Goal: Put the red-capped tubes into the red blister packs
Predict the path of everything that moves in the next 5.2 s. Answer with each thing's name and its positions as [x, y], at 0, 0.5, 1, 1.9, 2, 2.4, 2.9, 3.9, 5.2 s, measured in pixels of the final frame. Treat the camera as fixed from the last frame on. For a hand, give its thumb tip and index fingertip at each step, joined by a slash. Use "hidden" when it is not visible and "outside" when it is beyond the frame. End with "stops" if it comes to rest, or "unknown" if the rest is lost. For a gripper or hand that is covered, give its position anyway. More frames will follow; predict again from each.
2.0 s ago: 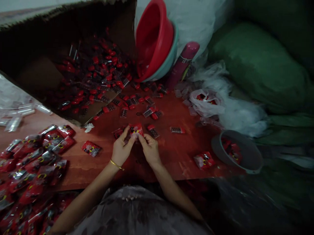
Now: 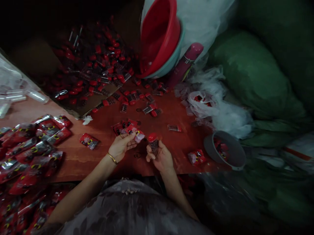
red printed plastic sleeve: [135, 134] [136, 134] [135, 134] [139, 135] [139, 136] [137, 137] [132, 133] [64, 141] [69, 140]
red-capped clear tube: [153, 143] [152, 143] [151, 144] [146, 148] [145, 147] [143, 143] [138, 139] [64, 141] [69, 140]
left hand: [137, 132]/[136, 136] [137, 132]/[137, 136] [137, 132]/[137, 135] [143, 139]/[142, 137] [143, 139]/[141, 136] [146, 142]/[143, 139] [142, 136]/[142, 138] [42, 146]/[62, 139] [133, 128]/[134, 124]
right hand: [158, 139]/[151, 146] [157, 146]/[153, 139] [157, 144]/[151, 141] [152, 145]/[148, 150] [152, 144]/[148, 149] [152, 143]/[147, 145] [145, 145]/[140, 143] [164, 127]/[168, 122] [150, 135]/[152, 128]

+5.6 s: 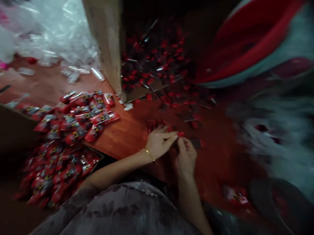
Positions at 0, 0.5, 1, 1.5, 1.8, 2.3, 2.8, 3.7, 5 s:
red-capped clear tube: [196, 143] [196, 143] [196, 143] [199, 142] [192, 143] [187, 157] [184, 151] [184, 142] [184, 143]
red printed plastic sleeve: [178, 135] [182, 137] [184, 134] [185, 136] [186, 138] [185, 138] [187, 138] [188, 132] [188, 135]
left hand: [177, 137]/[181, 133] [185, 136]/[180, 135] [186, 141]/[178, 144] [190, 136]/[181, 134] [191, 134]/[182, 135] [190, 135]/[184, 135] [198, 147]/[188, 143] [189, 140]/[188, 145] [195, 147]/[191, 152]
right hand: [181, 139]/[179, 138] [183, 141]/[180, 140] [186, 141]/[180, 148] [198, 137]/[206, 141] [196, 147]/[196, 144] [201, 163]/[195, 168] [196, 156]/[189, 162] [191, 151]/[182, 155] [190, 152]/[181, 150]

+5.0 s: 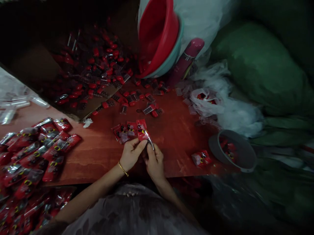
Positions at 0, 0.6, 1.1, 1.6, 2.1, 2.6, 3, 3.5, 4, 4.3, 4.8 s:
red-capped clear tube: [146, 137] [146, 147] [145, 148] [143, 143] [142, 140] [143, 137] [120, 138] hidden hidden hidden hidden
red printed plastic sleeve: [142, 131] [123, 125] [131, 130] [133, 133] [134, 130] [140, 132] [117, 136] hidden hidden hidden hidden
red-capped clear tube: [150, 109] [150, 109] [150, 109] [150, 109] [150, 109] [150, 109] [150, 109] [149, 125] [149, 135] [153, 134] [153, 134]
left hand: [147, 141]/[149, 145] [126, 119]/[126, 126] [132, 125]/[133, 128] [136, 128]/[136, 134] [144, 134]/[140, 136] [146, 139]/[147, 143] [124, 142]/[123, 144] [104, 135]/[105, 131] [130, 135]/[132, 132] [131, 132]/[133, 128] [134, 139]/[132, 140]
right hand: [148, 145]/[143, 146] [150, 148]/[146, 153] [151, 154]/[148, 143] [150, 151]/[147, 140] [146, 147]/[148, 137] [144, 145]/[142, 148] [128, 140]/[131, 142] [146, 126]/[154, 119] [148, 137]/[154, 128] [140, 138]/[138, 131] [137, 140]/[138, 148]

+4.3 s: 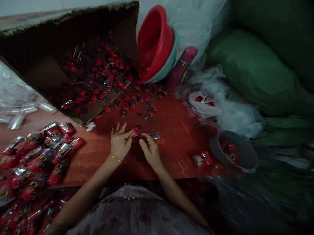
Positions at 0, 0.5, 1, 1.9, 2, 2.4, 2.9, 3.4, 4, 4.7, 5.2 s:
red-capped clear tube: [154, 136] [154, 136] [154, 136] [152, 147] [150, 151] [147, 151] [145, 146] [145, 139] [142, 138] [73, 140] hidden
red printed plastic sleeve: [136, 133] [134, 136] [137, 135] [134, 136] [136, 138] [134, 139] [137, 135] [140, 132] [138, 132] [72, 140] hidden
red-capped clear tube: [148, 115] [148, 115] [148, 115] [148, 115] [148, 115] [148, 115] [148, 115] [148, 115] [148, 115] [143, 120] [148, 138]
left hand: [132, 134]/[134, 130] [135, 140]/[133, 142] [138, 138]/[137, 139] [135, 133]/[133, 137] [136, 134]/[135, 138] [136, 137]/[136, 140] [143, 144]/[142, 142] [144, 141]/[146, 145] [143, 138]/[144, 137] [76, 143]/[84, 141] [132, 137]/[133, 129]
right hand: [141, 140]/[139, 134] [138, 141]/[139, 150] [141, 139]/[143, 147] [160, 145]/[154, 146] [157, 148]/[152, 150] [153, 147]/[149, 150] [153, 145]/[147, 145] [153, 142]/[149, 140] [151, 142]/[148, 138] [139, 121]/[140, 118] [146, 140]/[146, 132]

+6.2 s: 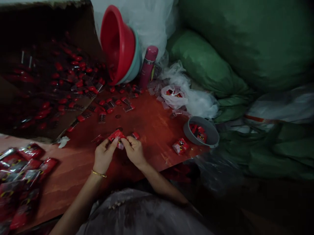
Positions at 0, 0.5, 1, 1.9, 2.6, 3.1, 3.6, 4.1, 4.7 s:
red-capped clear tube: [136, 136] [136, 136] [131, 138] [124, 159] [119, 150] [114, 147] [88, 153] hidden hidden
red printed plastic sleeve: [117, 138] [113, 142] [111, 143] [110, 145] [110, 144] [108, 143] [88, 152] hidden hidden
red-capped clear tube: [129, 108] [129, 108] [129, 108] [129, 108] [129, 108] [129, 108] [129, 108] [125, 128] [133, 136]
red printed plastic sleeve: hidden hidden hidden hidden hidden hidden hidden [108, 142] [114, 138]
left hand: [118, 140]/[117, 136] [114, 144]/[114, 144] [109, 142]/[109, 144] [109, 143]/[109, 148] [117, 149]/[115, 145] [116, 143]/[117, 143] [94, 151]/[96, 151] [102, 145]/[101, 137] [112, 140]/[113, 135]
right hand: [123, 139]/[125, 148] [119, 144]/[118, 150] [134, 142]/[137, 133] [131, 155]/[131, 157] [126, 151]/[126, 150] [120, 152]/[119, 151] [108, 142]/[113, 140] [121, 132]/[122, 127] [118, 143]/[118, 138]

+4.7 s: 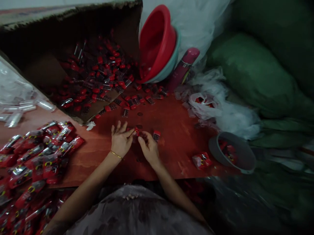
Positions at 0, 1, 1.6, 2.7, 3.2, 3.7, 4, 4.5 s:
red-capped clear tube: [156, 136] [159, 136] [158, 139] [148, 148] [146, 143] [144, 140] [142, 137] [128, 138]
red printed plastic sleeve: [137, 133] [136, 134] [135, 135] [137, 137] [138, 132] [136, 134] [133, 131] [125, 136]
left hand: [134, 134]/[135, 129] [138, 134]/[132, 136] [135, 132]/[133, 133] [138, 135]/[137, 139] [144, 139]/[140, 137] [144, 135]/[145, 139] [142, 132]/[143, 135] [135, 141]/[136, 142]
right hand: [140, 138]/[140, 133] [152, 136]/[155, 137] [158, 142]/[156, 139] [152, 155]/[148, 146] [149, 150]/[148, 139] [146, 146]/[147, 136] [146, 145]/[145, 142] [131, 144]/[135, 149]

